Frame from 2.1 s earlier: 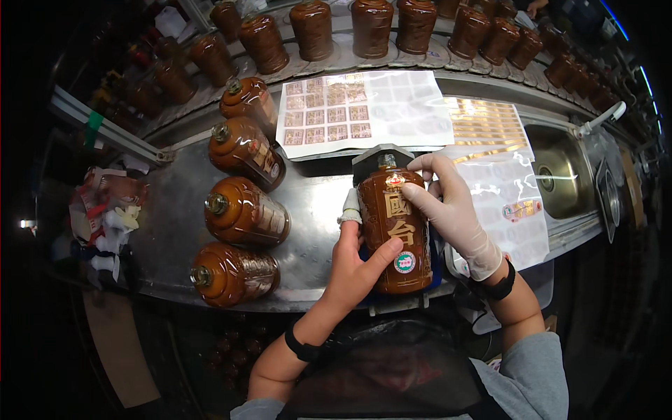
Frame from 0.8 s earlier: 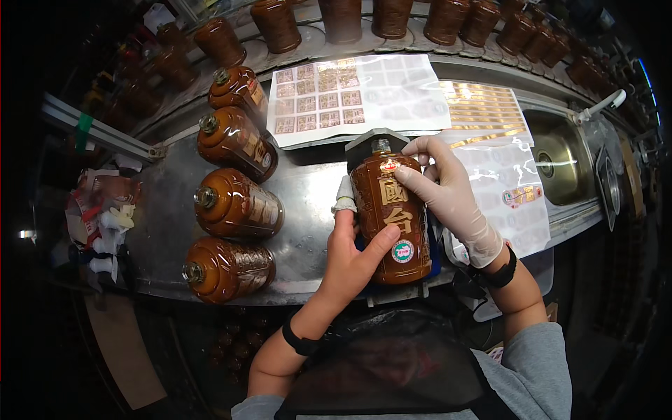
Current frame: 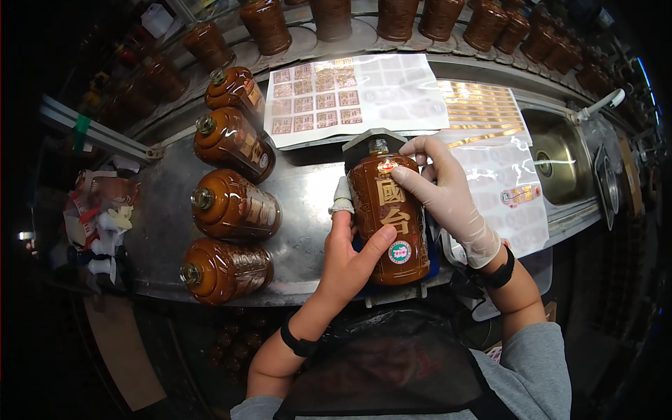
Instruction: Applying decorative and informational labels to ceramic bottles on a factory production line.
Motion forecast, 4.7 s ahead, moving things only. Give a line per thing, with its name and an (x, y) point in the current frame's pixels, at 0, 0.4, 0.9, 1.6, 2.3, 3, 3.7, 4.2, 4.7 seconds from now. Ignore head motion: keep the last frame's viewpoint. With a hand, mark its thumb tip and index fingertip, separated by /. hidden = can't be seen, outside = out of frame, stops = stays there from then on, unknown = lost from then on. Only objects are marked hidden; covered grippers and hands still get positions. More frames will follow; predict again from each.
left hand: (392, 227)/(370, 191) (376, 196)/(356, 167) (378, 173)/(369, 165) (392, 225)/(366, 190) (393, 226)/(368, 195) (393, 224)/(369, 199) (389, 224)/(366, 194) (406, 224)/(370, 190) (407, 228)/(370, 196)
right hand: (395, 174)/(405, 156) (407, 162)/(404, 154) (393, 172)/(405, 155) (399, 205)/(415, 160) (399, 206)/(415, 160) (414, 240)/(424, 192) (411, 237)/(423, 191) (424, 229)/(421, 193) (421, 230)/(418, 192)

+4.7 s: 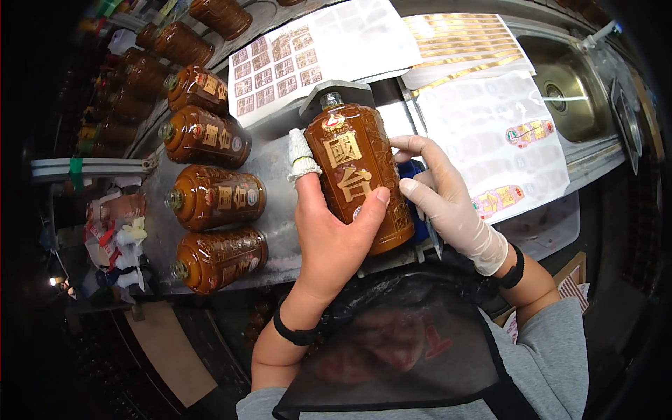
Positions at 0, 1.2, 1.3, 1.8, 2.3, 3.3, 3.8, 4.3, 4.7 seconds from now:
blue-gray squeegee card: (432, 231) hidden hidden hidden (431, 219) hidden hidden hidden (461, 175)
left hand: (381, 188)/(336, 158) (349, 196)/(319, 152) (343, 193)/(321, 155) (354, 191)/(320, 147) (341, 179)/(330, 154) (348, 180)/(334, 156) (347, 181)/(334, 158) (379, 196)/(335, 165) (380, 194)/(340, 163)
right hand: (403, 186)/(395, 143) (389, 196)/(399, 142) (390, 196)/(398, 142) (385, 198)/(400, 141) (389, 185)/(401, 138) (391, 195)/(399, 140) (389, 196)/(398, 140) (400, 196)/(396, 145) (447, 108)/(429, 109)

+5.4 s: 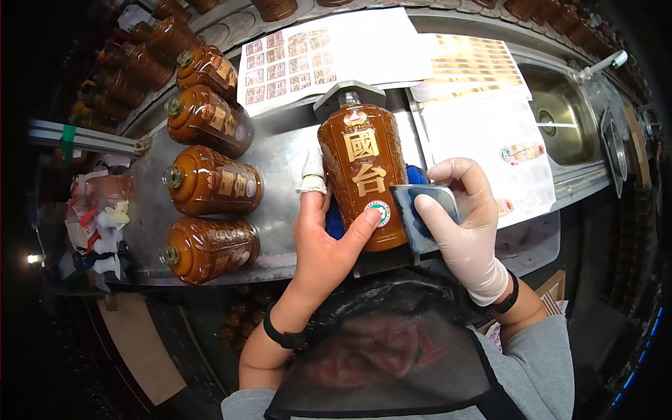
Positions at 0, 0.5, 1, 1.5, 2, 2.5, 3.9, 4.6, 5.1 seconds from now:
blue-gray squeegee card: (425, 216) (437, 186) (424, 182) (373, 245) (383, 114) (415, 160) (379, 93) (402, 108) (404, 107)
left hand: (376, 212)/(330, 156) (393, 227)/(386, 183) (371, 264)/(368, 228) (338, 244)/(326, 198) (350, 227)/(340, 183) (370, 177)/(360, 157) (324, 141)/(331, 118) (362, 167)/(347, 176) (368, 165)/(347, 172)
right hand: (421, 202)/(432, 171) (442, 164)/(444, 137) (421, 195)/(425, 159) (393, 276)/(367, 265) (378, 118)/(378, 93) (412, 164)/(414, 138) (368, 80)/(372, 78) (397, 88)/(399, 79) (400, 87)/(402, 78)

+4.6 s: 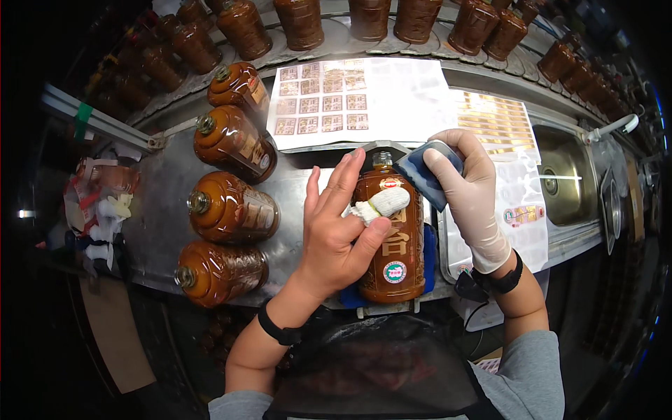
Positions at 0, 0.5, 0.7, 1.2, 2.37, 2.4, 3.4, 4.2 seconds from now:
blue-gray squeegee card: (429, 173) (431, 172) (435, 174) (432, 182) (447, 191) (447, 191) (442, 192) (430, 262)
left hand: (385, 224)/(368, 227) (392, 224)/(369, 224) (379, 219)/(355, 221) (381, 187)/(364, 196) (356, 216)/(365, 193) (353, 216)/(363, 193) (387, 180)/(380, 194) (384, 249)/(360, 244)
right hand: (429, 154)/(432, 144) (432, 153)/(434, 143) (438, 156)/(439, 147) (433, 164)/(434, 152) (453, 177)/(452, 159) (453, 177)/(452, 159) (437, 196)/(448, 166) (437, 269)/(428, 261)

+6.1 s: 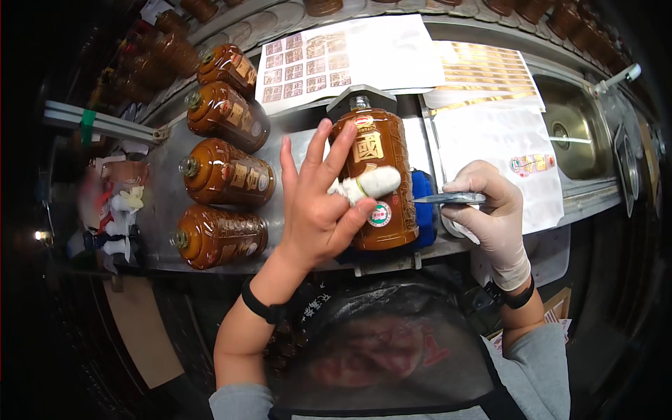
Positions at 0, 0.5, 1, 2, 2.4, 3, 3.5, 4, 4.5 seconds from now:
blue-gray squeegee card: (449, 199) (452, 190) (430, 174) (421, 233) (438, 160) (432, 177) (426, 174) (430, 151) (411, 125)
left hand: (367, 198)/(373, 174) (384, 186)/(376, 172) (368, 220)/(367, 202) (358, 191)/(340, 148) (370, 177)/(352, 147) (381, 124)/(360, 110) (363, 113)/(354, 108) (368, 118)/(358, 107) (334, 125)/(357, 118)
right hand: (447, 213)/(447, 192) (447, 202)/(451, 184) (428, 184)/(421, 166) (409, 247)/(404, 232) (431, 160)/(438, 154) (430, 175)/(439, 141) (419, 177)/(425, 142) (426, 147)/(432, 122) (406, 123)/(408, 97)

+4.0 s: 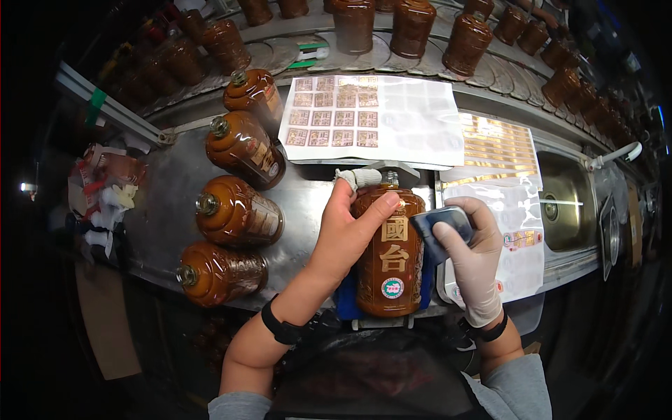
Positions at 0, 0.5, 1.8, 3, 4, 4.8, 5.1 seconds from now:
blue-gray squeegee card: (441, 232) (432, 210) (452, 266) hidden hidden (387, 245) (390, 317)
left hand: (393, 195)/(383, 178) (363, 199)/(380, 189) (395, 295)/(392, 271) (396, 256)/(364, 205) (389, 243)/(354, 196) (357, 311)/(363, 290) (342, 288)/(354, 258)
right hand: (439, 228)/(447, 205) (427, 208)/(434, 184) (451, 261)/(459, 243) (401, 264)/(423, 238) (412, 257)/(424, 232) (402, 266)/(388, 257) (410, 331)/(391, 330)

